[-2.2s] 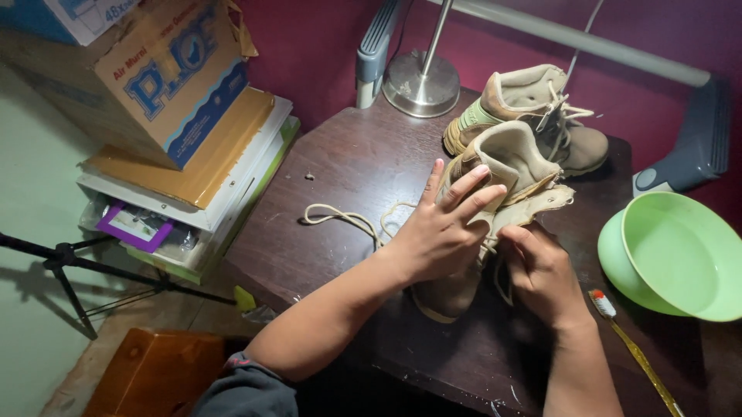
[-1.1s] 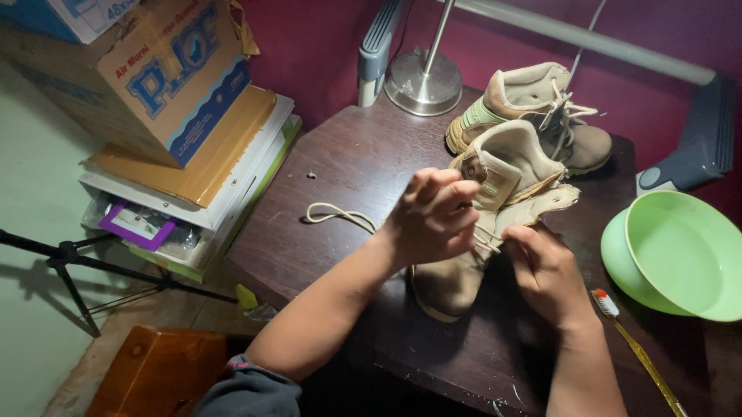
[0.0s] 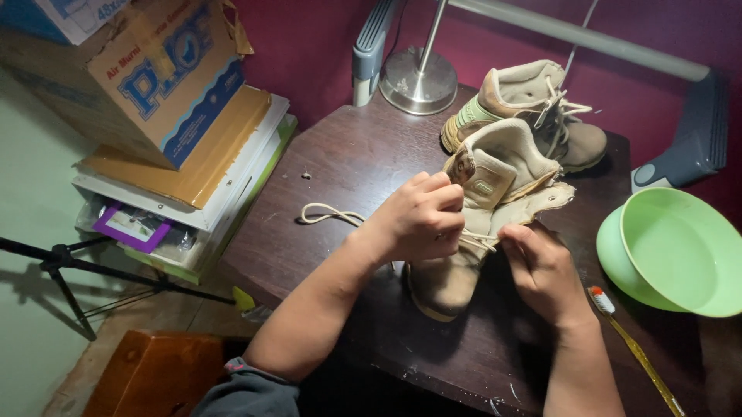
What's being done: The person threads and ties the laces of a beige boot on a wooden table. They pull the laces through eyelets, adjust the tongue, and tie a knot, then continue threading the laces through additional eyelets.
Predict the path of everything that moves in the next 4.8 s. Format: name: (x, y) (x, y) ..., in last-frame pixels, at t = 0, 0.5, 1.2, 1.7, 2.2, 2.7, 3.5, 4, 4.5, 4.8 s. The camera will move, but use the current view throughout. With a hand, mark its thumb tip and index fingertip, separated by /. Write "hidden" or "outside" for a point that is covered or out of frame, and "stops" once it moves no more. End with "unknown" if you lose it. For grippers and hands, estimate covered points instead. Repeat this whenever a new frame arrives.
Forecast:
beige shoelace: (354, 217) (379, 231) (352, 216) (371, 222) (369, 220) (369, 220) (375, 217) (463, 239) (462, 233) (461, 232)
left hand: (459, 227)/(447, 227) (491, 235)/(477, 239) (450, 195)/(450, 181) (466, 211)/(452, 197) stops
right hand: (504, 242)/(496, 235) (506, 240)/(497, 234) (503, 241)/(493, 233) (463, 228)/(469, 228) (486, 256)/(491, 252) (465, 237)/(468, 225) (485, 247)/(494, 229) (485, 243)/(485, 243) (461, 229)/(464, 222) (468, 238)/(472, 237)

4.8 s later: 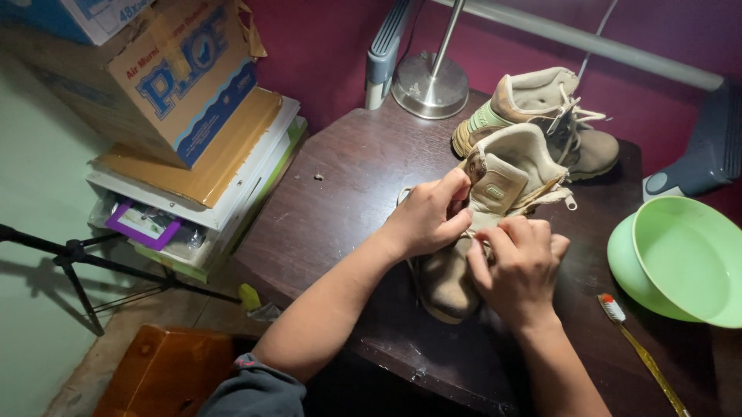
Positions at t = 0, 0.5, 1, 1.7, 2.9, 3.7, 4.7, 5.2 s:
beige shoelace: (471, 234) (485, 241) (480, 239) (475, 232) (489, 240) (495, 285) (494, 272) (419, 215)
left hand: (471, 210)/(461, 199) (468, 211)/(461, 198) (471, 214)/(459, 201) (475, 214)/(462, 201) (466, 213)/(457, 200) (478, 243)/(503, 229) (492, 243)/(481, 245) (496, 238)/(486, 240)
right hand: (477, 240)/(481, 240) (504, 246)/(505, 228) (490, 245)/(494, 244) (477, 234)/(479, 228) (511, 250)/(514, 249) (513, 250)/(501, 226) (517, 252)/(508, 244) (490, 253)/(514, 238)

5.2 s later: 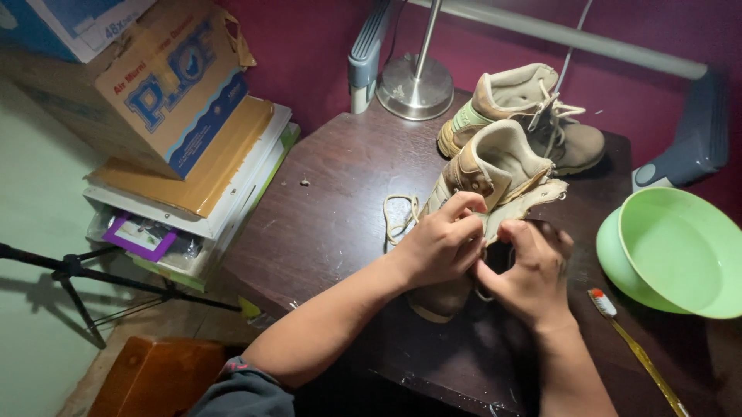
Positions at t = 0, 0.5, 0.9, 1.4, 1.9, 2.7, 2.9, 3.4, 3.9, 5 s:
beige shoelace: (402, 218) (394, 221) (396, 217) (407, 218) (483, 250) (483, 251) (472, 244) (393, 222) (401, 222) (425, 250)
left hand: (481, 237)/(471, 240) (480, 244)/(483, 241) (477, 244)/(466, 248) (488, 249)/(493, 247) (472, 247)/(464, 246) (477, 236)/(468, 244) (450, 228)/(449, 229) (467, 243)/(470, 236) (490, 252)/(480, 257) (409, 198)/(423, 178)
right hand: (477, 252)/(500, 237) (490, 265)/(503, 238) stops

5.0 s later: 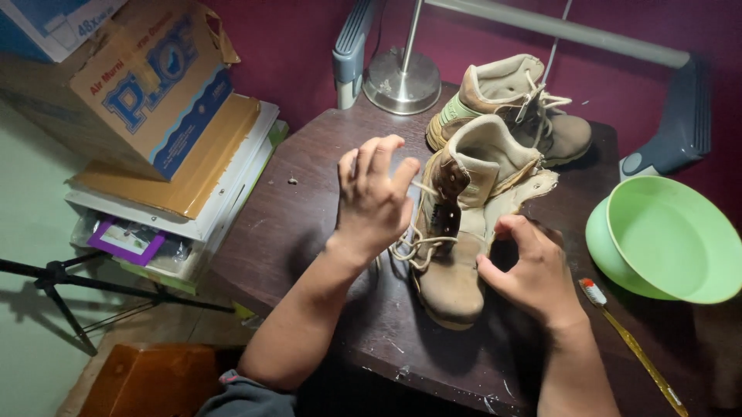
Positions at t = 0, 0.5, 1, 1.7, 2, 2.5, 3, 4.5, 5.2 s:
beige shoelace: (415, 246) (445, 239) (441, 254) (416, 226) (501, 280) (497, 294) (470, 299) (449, 300) (453, 303)
left hand: (397, 193)/(411, 173) (450, 212)/(477, 196) (447, 224)/(457, 214) (445, 278)/(473, 254) (462, 267)/(457, 255) (460, 259)/(430, 233) (443, 205)/(439, 177) (457, 241)/(454, 236) (446, 234)/(455, 236)
right hand: (478, 258)/(497, 234) (459, 244)/(463, 242) (494, 259)/(503, 260) (469, 260)/(470, 248) (615, 227)/(564, 229) (611, 217)/(584, 193) (584, 274)/(536, 267) (504, 253)/(506, 258) (493, 262)/(494, 257)

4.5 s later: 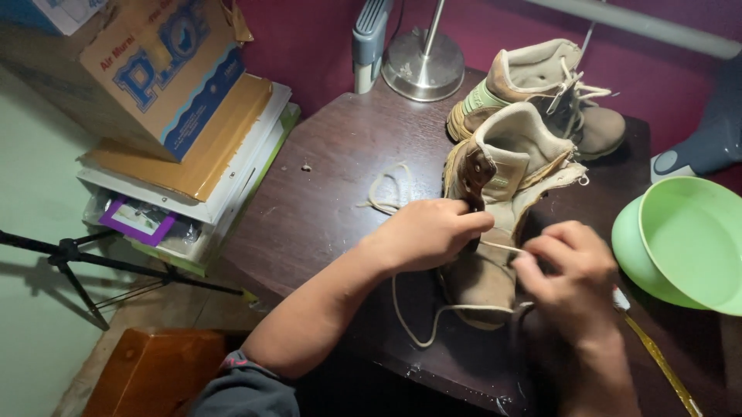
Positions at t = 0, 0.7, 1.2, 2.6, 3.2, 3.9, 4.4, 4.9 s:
beige shoelace: (464, 295) (469, 299) (464, 301) (498, 298) (493, 297) (479, 300) (504, 305) (497, 299)
left hand: (477, 236)/(474, 230) (465, 227)/(475, 230) (470, 228)/(485, 226) (447, 229)/(478, 228) (454, 221)/(473, 229) (453, 229)/(468, 229) (484, 311)/(477, 299) (477, 302)/(472, 292)
right hand: (525, 250)/(527, 255) (513, 258)/(514, 253) (484, 252)/(483, 242) (542, 266)/(552, 251) (517, 267)/(522, 263) (497, 266)/(502, 261) (523, 249)/(521, 239) (487, 315)/(491, 306)

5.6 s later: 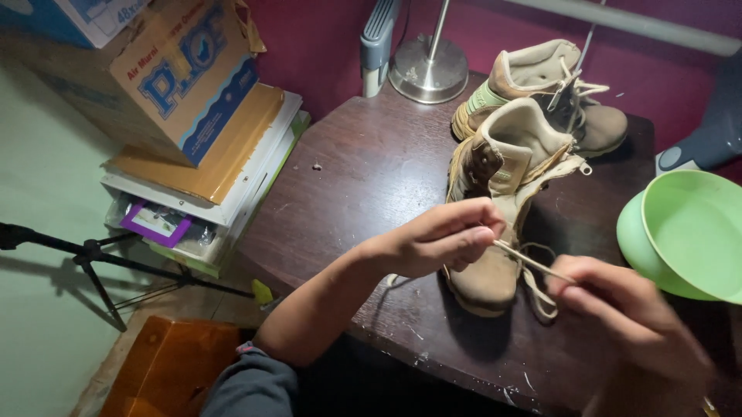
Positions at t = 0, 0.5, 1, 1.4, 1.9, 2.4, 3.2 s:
beige shoelace: (527, 262) (636, 207) (488, 160) (546, 235) (480, 225) (479, 238) (398, 152)
left hand: (490, 236)/(484, 245) (663, 274)/(695, 235) (418, 146)/(426, 162) (468, 137)/(486, 184) (405, 168)/(404, 170) (490, 281)/(506, 276) (386, 182)/(377, 160)
right hand: (571, 295)/(555, 299) (714, 134)/(715, 156) (739, 236)/(733, 255) (597, 282)/(643, 238) (528, 276)/(515, 284) (518, 253)/(489, 252) (578, 307)/(571, 287)

